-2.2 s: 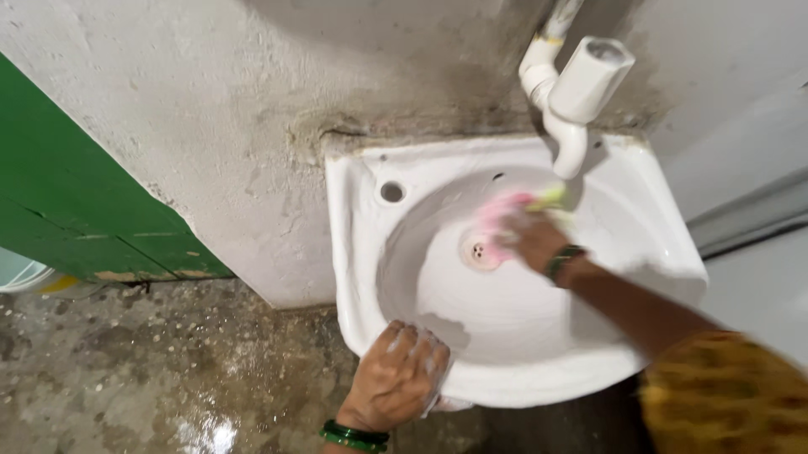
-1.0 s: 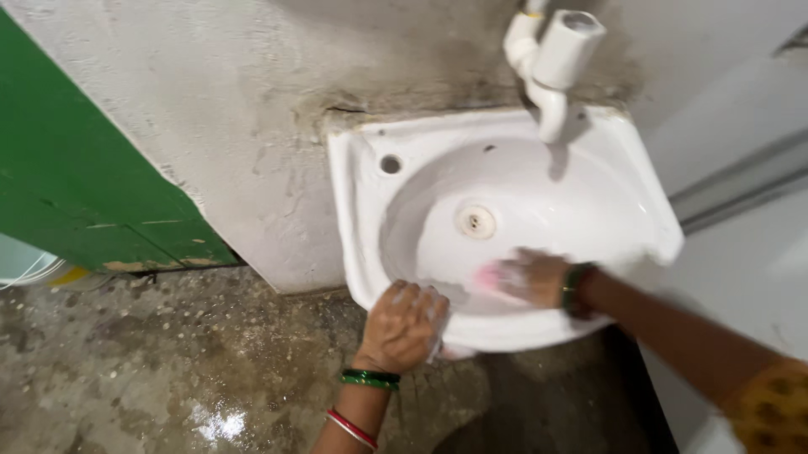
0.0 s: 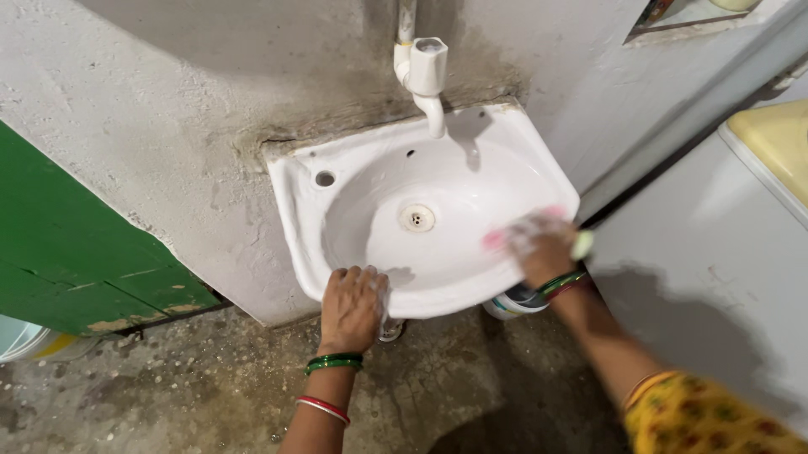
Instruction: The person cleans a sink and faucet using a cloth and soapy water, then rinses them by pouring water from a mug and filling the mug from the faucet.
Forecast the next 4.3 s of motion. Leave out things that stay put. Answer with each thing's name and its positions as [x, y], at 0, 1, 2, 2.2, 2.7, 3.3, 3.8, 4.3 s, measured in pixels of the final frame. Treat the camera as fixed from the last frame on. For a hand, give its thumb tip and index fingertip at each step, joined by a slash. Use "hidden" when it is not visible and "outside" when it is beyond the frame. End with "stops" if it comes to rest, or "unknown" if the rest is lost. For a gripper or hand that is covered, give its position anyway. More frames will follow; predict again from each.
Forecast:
pink and light-green cloth: [528, 232] [541, 178] [528, 183] [504, 104] [519, 109] [541, 103] [517, 102] [494, 109]
left hand: [377, 290]/[379, 280] [491, 275]/[471, 252] [520, 238]/[512, 234] [518, 239]/[503, 230] [522, 237]/[505, 223] [521, 233]/[504, 221] [521, 225]/[504, 214] [527, 221]/[514, 219]
right hand: [499, 249]/[494, 247] [541, 199]/[537, 190] [534, 193]/[530, 186] [510, 120]/[507, 106] [530, 117]/[514, 117] [550, 111]/[531, 111] [521, 117]/[519, 106] [502, 123]/[499, 115]

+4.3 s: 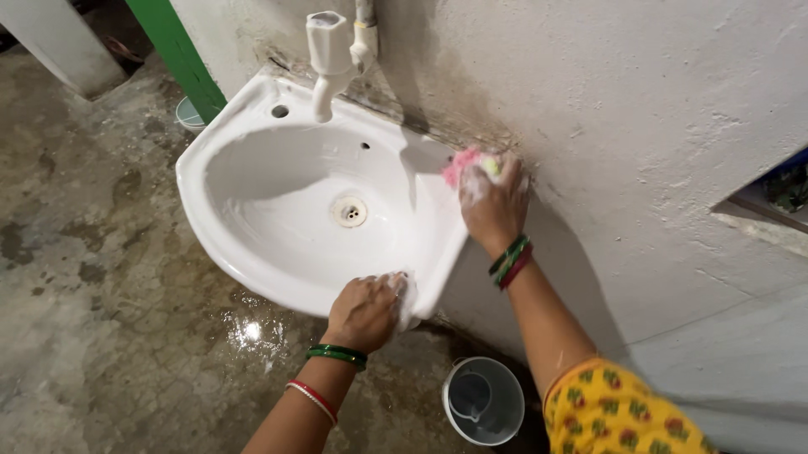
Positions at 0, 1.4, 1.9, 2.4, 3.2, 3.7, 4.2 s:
pink and light-green cloth: [470, 166] [438, 236] [296, 32] [310, 9] outside [380, 43] [326, 66]
left hand: [394, 296]/[397, 286] [353, 292]/[355, 287] [315, 299]/[320, 290] [312, 300]/[320, 290] [266, 92]/[291, 89] outside outside
right hand: [466, 187]/[475, 178] [432, 256]/[443, 232] [287, 60]/[285, 38] [306, 38]/[315, 21] outside [293, 21]/[310, 22] [318, 11]/outside

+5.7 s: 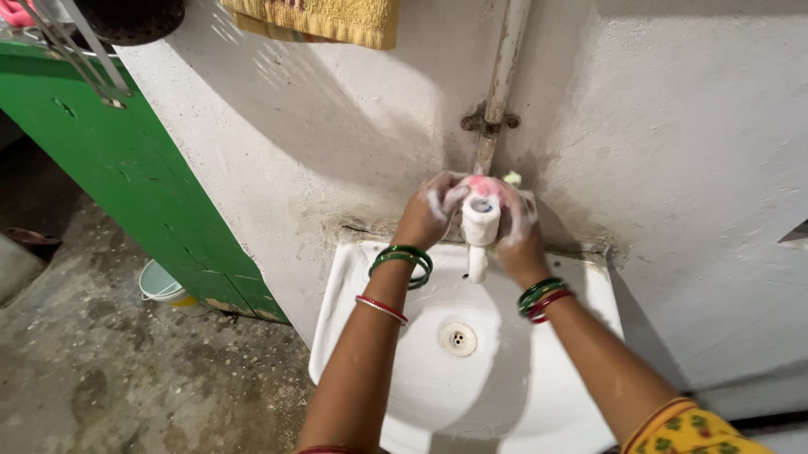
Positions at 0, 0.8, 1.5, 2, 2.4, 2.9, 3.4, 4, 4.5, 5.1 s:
pink and light-green cloth: [485, 188] [445, 205] [492, 230] [491, 230] [475, 210] [474, 200] [473, 184] [471, 202] [476, 180] [470, 196]
left hand: [463, 190]/[461, 185] [431, 228]/[431, 226] [446, 214]/[449, 203] [443, 220]/[445, 209] [435, 232]/[435, 221] [433, 223]/[432, 214] [450, 188]/[443, 175] [438, 203]/[442, 190] [447, 196]/[454, 188] [443, 199]/[448, 194]
right hand: [478, 213]/[493, 180] [474, 222]/[458, 196] [482, 252]/[494, 243] [480, 256]/[488, 240] [482, 240]/[482, 225] [482, 238]/[479, 221] [502, 204]/[493, 200] [493, 218]/[488, 210] [493, 201]/[493, 194] [486, 208]/[486, 203]

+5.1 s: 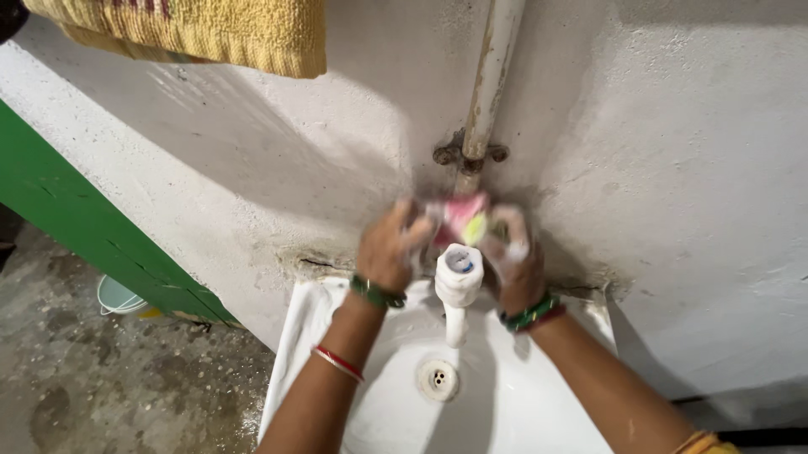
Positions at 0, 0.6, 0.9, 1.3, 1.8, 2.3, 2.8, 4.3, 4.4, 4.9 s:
pink and light-green cloth: [460, 218] [475, 233] [473, 237] [486, 297] [483, 266] [494, 257] [480, 268] [473, 302] [445, 279] [483, 389]
left hand: [427, 220]/[432, 217] [439, 243]/[447, 234] [443, 254]/[450, 235] [446, 276]/[430, 240] [486, 276]/[447, 258] [487, 275]/[439, 256] [480, 271]/[457, 251] [460, 274]/[458, 247] [449, 291]/[449, 268] [432, 346]/[457, 331]
right hand: [480, 231]/[480, 229] [484, 266]/[488, 253] [488, 280]/[488, 252] [513, 306]/[487, 284] [504, 268]/[460, 255] [487, 252]/[465, 256] [468, 236]/[448, 246] [489, 308]/[507, 257] [425, 264]/[420, 231] [467, 393]/[485, 350]

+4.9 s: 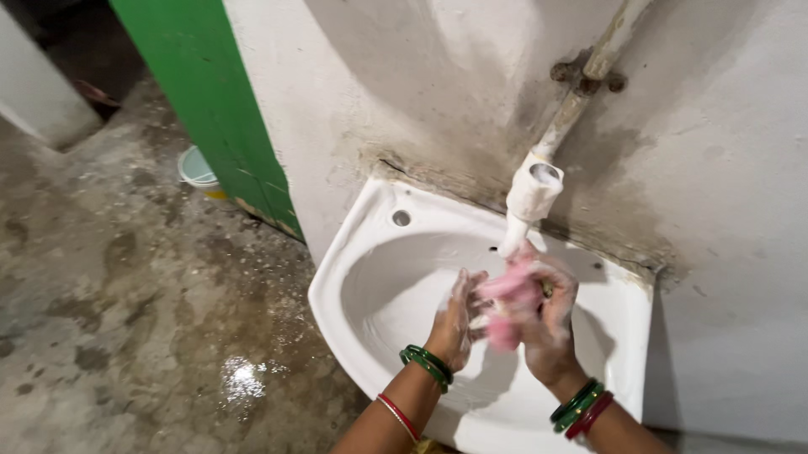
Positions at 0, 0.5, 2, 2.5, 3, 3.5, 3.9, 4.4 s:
pink and light-green cloth: [511, 300] [447, 252] [523, 257] [503, 303] outside outside outside hidden
left hand: [463, 274]/[486, 276] [435, 253]/[435, 248] [514, 239]/[526, 228] [482, 277]/[513, 281] [651, 351]/[670, 360] outside outside outside
right hand: [494, 302]/[525, 265] [544, 310]/[538, 301] [554, 257]/[509, 248] [532, 311]/[522, 315] outside outside outside outside

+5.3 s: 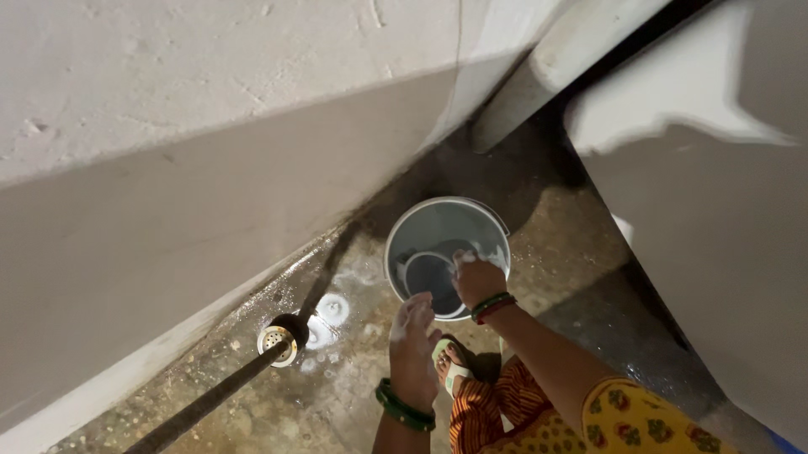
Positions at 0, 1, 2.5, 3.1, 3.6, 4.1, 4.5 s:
grey plastic mug: [432, 281] [488, 278] hidden hidden hidden hidden hidden
left hand: [419, 305]/[426, 295] outside unknown
right hand: [452, 274]/[461, 264] [560, 340]/[556, 309] unknown

